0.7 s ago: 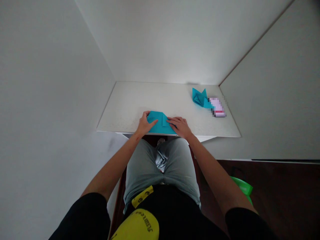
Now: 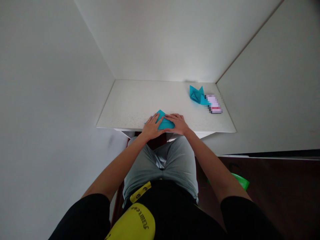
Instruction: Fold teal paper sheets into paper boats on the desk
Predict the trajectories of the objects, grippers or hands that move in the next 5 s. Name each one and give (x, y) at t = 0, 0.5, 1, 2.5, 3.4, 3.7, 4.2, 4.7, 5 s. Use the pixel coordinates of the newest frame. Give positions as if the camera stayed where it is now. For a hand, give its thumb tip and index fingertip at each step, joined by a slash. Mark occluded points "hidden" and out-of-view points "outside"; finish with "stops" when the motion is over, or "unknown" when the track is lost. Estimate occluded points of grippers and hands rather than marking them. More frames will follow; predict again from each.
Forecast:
left hand: (165, 130)/(163, 117) (163, 130)/(160, 119) (158, 122)/(162, 119) (153, 129)/(155, 123) (152, 127)/(151, 118) (152, 126)/(150, 120) (150, 123)/(154, 121) (154, 132)/(156, 121) (154, 130)/(156, 121)
right hand: (164, 129)/(163, 117) (166, 126)/(164, 120) (167, 121)/(163, 117) (173, 127)/(169, 122) (174, 124)/(172, 117) (174, 122)/(173, 118) (175, 120)/(174, 120) (155, 131)/(152, 121) (166, 133)/(167, 119)

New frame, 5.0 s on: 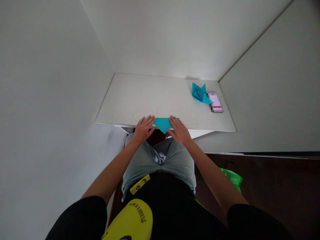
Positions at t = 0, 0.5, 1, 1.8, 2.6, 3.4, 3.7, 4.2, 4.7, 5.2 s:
teal folded paper boat: (163, 124) (164, 121) (167, 115) (167, 120) (170, 118) (163, 120) (164, 121) (165, 122) (166, 125) (167, 116)
left hand: (155, 127)/(157, 118) (153, 122)/(154, 121) (156, 120)/(156, 120) (158, 125)/(157, 125) (162, 122)/(167, 113) (156, 119)/(158, 117) (158, 119)/(157, 120) (159, 120)/(165, 115) (161, 130)/(165, 120) (160, 115)/(162, 113)
right hand: (167, 130)/(168, 117) (176, 123)/(176, 123) (176, 121)/(175, 119) (176, 126)/(175, 122) (180, 116)/(176, 113) (172, 122)/(168, 118) (173, 122)/(172, 121) (171, 122)/(166, 116) (171, 134)/(168, 123) (174, 115)/(173, 114)

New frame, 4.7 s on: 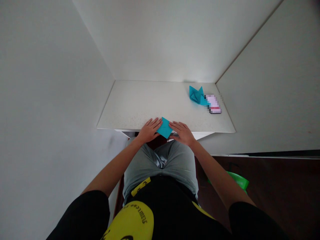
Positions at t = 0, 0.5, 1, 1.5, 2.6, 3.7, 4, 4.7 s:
teal folded paper boat: (165, 128) (166, 120) (164, 123) (167, 123) (163, 118) (165, 121) (165, 120) (166, 124)
left hand: (160, 134)/(164, 123) (159, 118)/(161, 117) (159, 127)/(163, 122) (164, 131)/(165, 122) (159, 114)/(158, 116) (161, 117)/(159, 117) (161, 117)/(159, 117) (166, 126)/(164, 119)
right hand: (170, 137)/(167, 126) (172, 118)/(171, 117) (168, 125)/(164, 120) (173, 129)/(172, 119) (167, 121)/(165, 118) (166, 122)/(166, 119) (166, 121)/(166, 121) (165, 122)/(164, 118)

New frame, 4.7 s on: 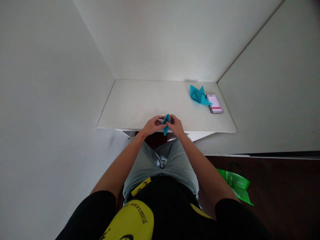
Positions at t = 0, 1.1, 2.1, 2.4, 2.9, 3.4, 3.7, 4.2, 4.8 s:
teal folded paper boat: (166, 124) (162, 119) (164, 113) (164, 115) (164, 117) (164, 118) (165, 122) (163, 123) (198, 104)
left hand: (166, 126)/(165, 118) (157, 117)/(161, 116) (152, 110)/(151, 114) (159, 115)/(155, 113) (157, 113)/(158, 116) (152, 110)/(155, 114) (152, 110)/(157, 116) (150, 109)/(158, 116) (149, 108)/(157, 113)
right hand: (165, 121)/(165, 118) (168, 119)/(166, 117) (174, 113)/(176, 115) (174, 113)/(176, 115) (173, 114)/(174, 120) (182, 114)/(176, 116) (177, 126)/(177, 123) (174, 129)/(170, 127) (203, 112)/(201, 108)

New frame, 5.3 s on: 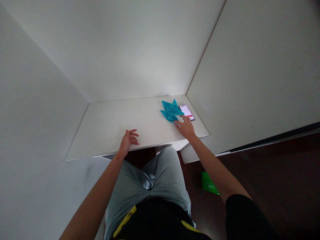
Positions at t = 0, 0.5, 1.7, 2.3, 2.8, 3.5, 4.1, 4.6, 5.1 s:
teal folded paper boat: (171, 109) (170, 108) (137, 118) (140, 131) (142, 135) (144, 135) (141, 133) (143, 134) (144, 135)
left hand: (128, 129)/(136, 131) (129, 129)/(136, 131) (135, 132)/(133, 127) (138, 131)/(139, 132) (140, 132)/(140, 134) stops
right hand: (176, 124)/(174, 121) (173, 118)/(175, 116) (148, 124)/(146, 122) (143, 133)/(144, 131) (145, 133)/(147, 133) (145, 131)/(149, 128) (142, 135)/(145, 132) (144, 132)/(146, 128) (145, 133)/(149, 128)

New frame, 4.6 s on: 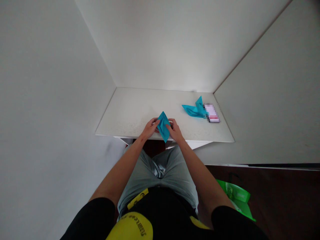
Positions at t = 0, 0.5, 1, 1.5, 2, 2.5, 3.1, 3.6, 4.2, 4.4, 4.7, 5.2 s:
teal folded paper boat: (163, 126) (164, 126) (165, 127) (164, 124) (163, 124) (165, 122) (167, 122) (170, 124) (171, 125) (170, 121) (167, 118) (167, 117)
left hand: (160, 120)/(161, 120) (161, 122)/(162, 119) (162, 124)/(163, 119) (162, 123)/(161, 116) (162, 126)/(163, 122) (163, 120)/(164, 121) (163, 126)/(163, 120) (166, 136)/(169, 132) (170, 131)/(166, 130) (162, 117)/(160, 126) (155, 115)/(155, 121) (152, 118)/(151, 116)
right hand: (165, 124)/(167, 121) (166, 125)/(170, 121) (164, 120)/(166, 119) (166, 119)/(167, 122) (169, 121)/(169, 123) (166, 121)/(167, 120) (170, 124)/(168, 120) (174, 126)/(173, 124) (178, 128)/(177, 127) (180, 127)/(177, 126) (180, 126)/(176, 124) (178, 123)/(177, 119)

